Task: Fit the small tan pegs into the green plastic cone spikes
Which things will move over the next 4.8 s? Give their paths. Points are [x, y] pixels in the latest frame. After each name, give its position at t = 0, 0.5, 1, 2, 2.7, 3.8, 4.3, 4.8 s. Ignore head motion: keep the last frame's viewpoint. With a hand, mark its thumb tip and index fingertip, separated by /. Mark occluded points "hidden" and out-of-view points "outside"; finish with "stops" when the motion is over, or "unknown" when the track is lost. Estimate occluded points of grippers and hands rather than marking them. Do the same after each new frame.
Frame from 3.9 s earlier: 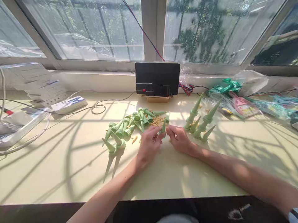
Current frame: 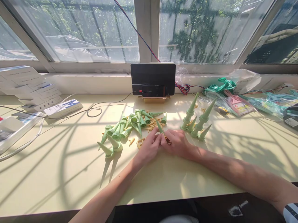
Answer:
green plastic cone spike: [161, 129] [161, 129] [158, 126] [154, 135] [156, 136] [153, 138] [154, 138] hidden
small tan peg: [167, 140] [167, 140] [168, 140] [169, 140] hidden [166, 131] [164, 133] [163, 133]
left hand: [166, 134]/[165, 136] [166, 134]/[164, 136] [161, 130]/[160, 132] [157, 133]/[155, 133] [168, 143]/[163, 152] [161, 132]/[161, 133] [161, 132]/[162, 138] [160, 131]/[161, 137]
right hand: [164, 137]/[168, 144] [164, 136]/[168, 144] [161, 134]/[168, 141] [172, 130]/[173, 138] [166, 135]/[164, 132] [168, 134]/[165, 128] [166, 137]/[164, 130] [166, 136]/[163, 134]

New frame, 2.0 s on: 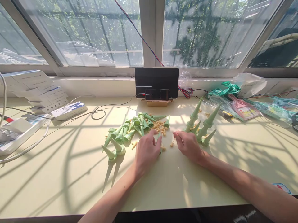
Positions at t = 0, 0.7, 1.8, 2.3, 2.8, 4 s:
small tan peg: [172, 144] hidden [170, 135] [167, 137] stops
left hand: [161, 136]/[159, 136] [172, 147]/[167, 156] [165, 136]/[165, 137] [165, 136]/[165, 142] [164, 135]/[164, 141] [161, 133]/[163, 139]
right hand: [175, 133]/[176, 142] [169, 138]/[168, 136] [172, 138]/[169, 132] [170, 141]/[168, 134] [170, 140]/[167, 137] [170, 138]/[167, 138]

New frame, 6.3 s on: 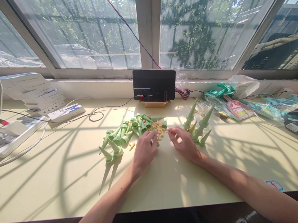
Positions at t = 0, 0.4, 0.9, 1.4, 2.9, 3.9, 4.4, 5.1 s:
green plastic cone spike: [156, 143] [156, 143] [156, 143] [158, 142] [157, 136] stops
left hand: [156, 136]/[160, 134] [155, 135]/[159, 133] [156, 135]/[160, 132] [156, 134]/[162, 132] [162, 138]/[164, 132] [162, 140]/[159, 122] stops
right hand: [171, 134]/[167, 134] [169, 137]/[166, 137] [168, 138]/[165, 139] [167, 139]/[164, 139] [168, 137]/[164, 137] [167, 138]/[165, 139] [167, 137]/[167, 142] [166, 138]/[170, 144]

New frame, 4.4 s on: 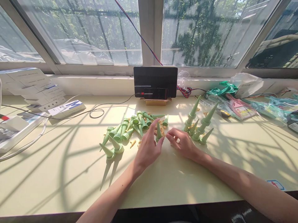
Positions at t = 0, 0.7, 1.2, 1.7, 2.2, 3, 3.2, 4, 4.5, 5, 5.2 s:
right hand: [168, 135]/[168, 140] [167, 136]/[170, 142] [167, 137]/[167, 139] [167, 137]/[168, 141] [166, 137]/[168, 143] [166, 137]/[166, 139] [167, 138]/[166, 139] [167, 137]/[170, 144] [167, 136]/[174, 145] [166, 138]/[166, 137] [167, 137]/[166, 138]

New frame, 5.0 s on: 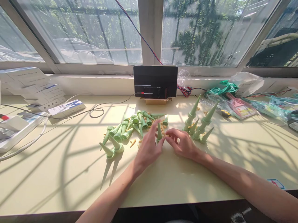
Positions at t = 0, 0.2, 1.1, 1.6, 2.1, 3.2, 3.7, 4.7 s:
left hand: [163, 139]/[161, 120] [163, 139]/[161, 120] [164, 140]/[163, 121] [164, 140]/[164, 122] [164, 140]/[164, 122] [166, 142]/[166, 125] stops
right hand: [166, 138]/[166, 136] [167, 137]/[166, 138] [167, 136]/[174, 145] [167, 135]/[176, 145] [166, 137]/[169, 143] [168, 136]/[176, 145] stops

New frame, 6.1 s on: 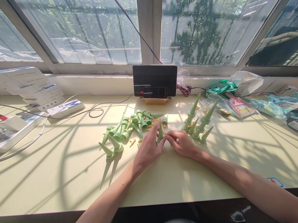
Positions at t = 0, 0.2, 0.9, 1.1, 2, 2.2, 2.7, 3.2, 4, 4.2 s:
left hand: [164, 139]/[164, 122] [164, 139]/[164, 121] [163, 137]/[165, 127] [164, 137]/[167, 132] stops
right hand: [166, 136]/[167, 142] [166, 136]/[168, 143] [167, 136]/[167, 139] [167, 136]/[169, 141] [166, 135]/[170, 142] [167, 135]/[171, 142] [168, 135]/[175, 143] [168, 133]/[178, 142] [168, 135]/[174, 142] [168, 136]/[172, 142]

